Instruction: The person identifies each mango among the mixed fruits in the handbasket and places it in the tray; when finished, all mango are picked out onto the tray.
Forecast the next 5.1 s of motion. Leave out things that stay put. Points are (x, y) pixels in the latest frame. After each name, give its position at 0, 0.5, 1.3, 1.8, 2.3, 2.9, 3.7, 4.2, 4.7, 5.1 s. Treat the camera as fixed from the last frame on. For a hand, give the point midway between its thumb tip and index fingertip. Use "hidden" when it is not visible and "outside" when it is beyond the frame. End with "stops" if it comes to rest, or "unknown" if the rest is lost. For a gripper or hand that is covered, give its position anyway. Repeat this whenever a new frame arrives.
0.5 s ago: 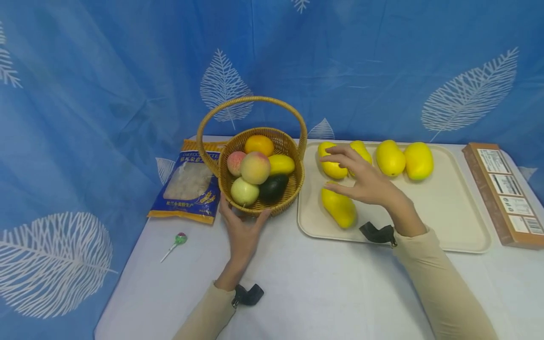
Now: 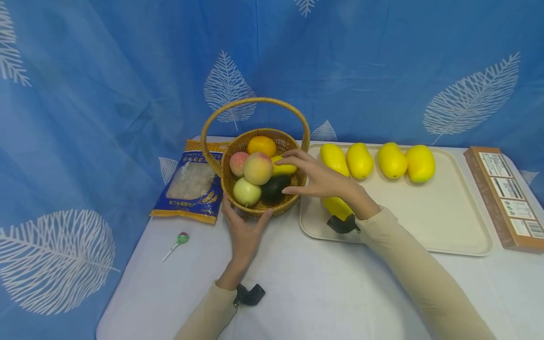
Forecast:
yellow mango: (283, 166) (283, 166) (283, 166) (283, 166) (283, 166) (280, 163) (285, 164) (289, 164) (294, 164) (294, 166)
right hand: (282, 178) (268, 175) (266, 170) (265, 170) (270, 168) (270, 166) (277, 168) (284, 167) (287, 175) (288, 178)

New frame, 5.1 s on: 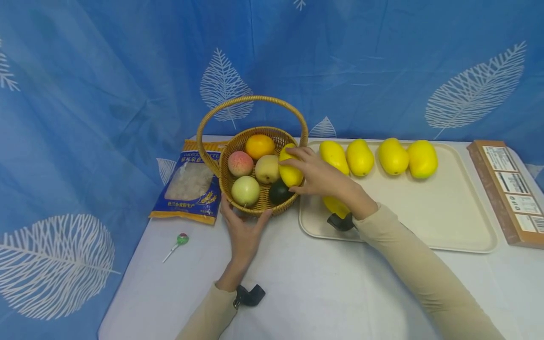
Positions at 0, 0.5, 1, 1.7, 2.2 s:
yellow mango: (291, 165) (290, 168) (302, 163) (381, 185) (376, 199)
right hand: (286, 177) (286, 179) (300, 176) (380, 197) (377, 210)

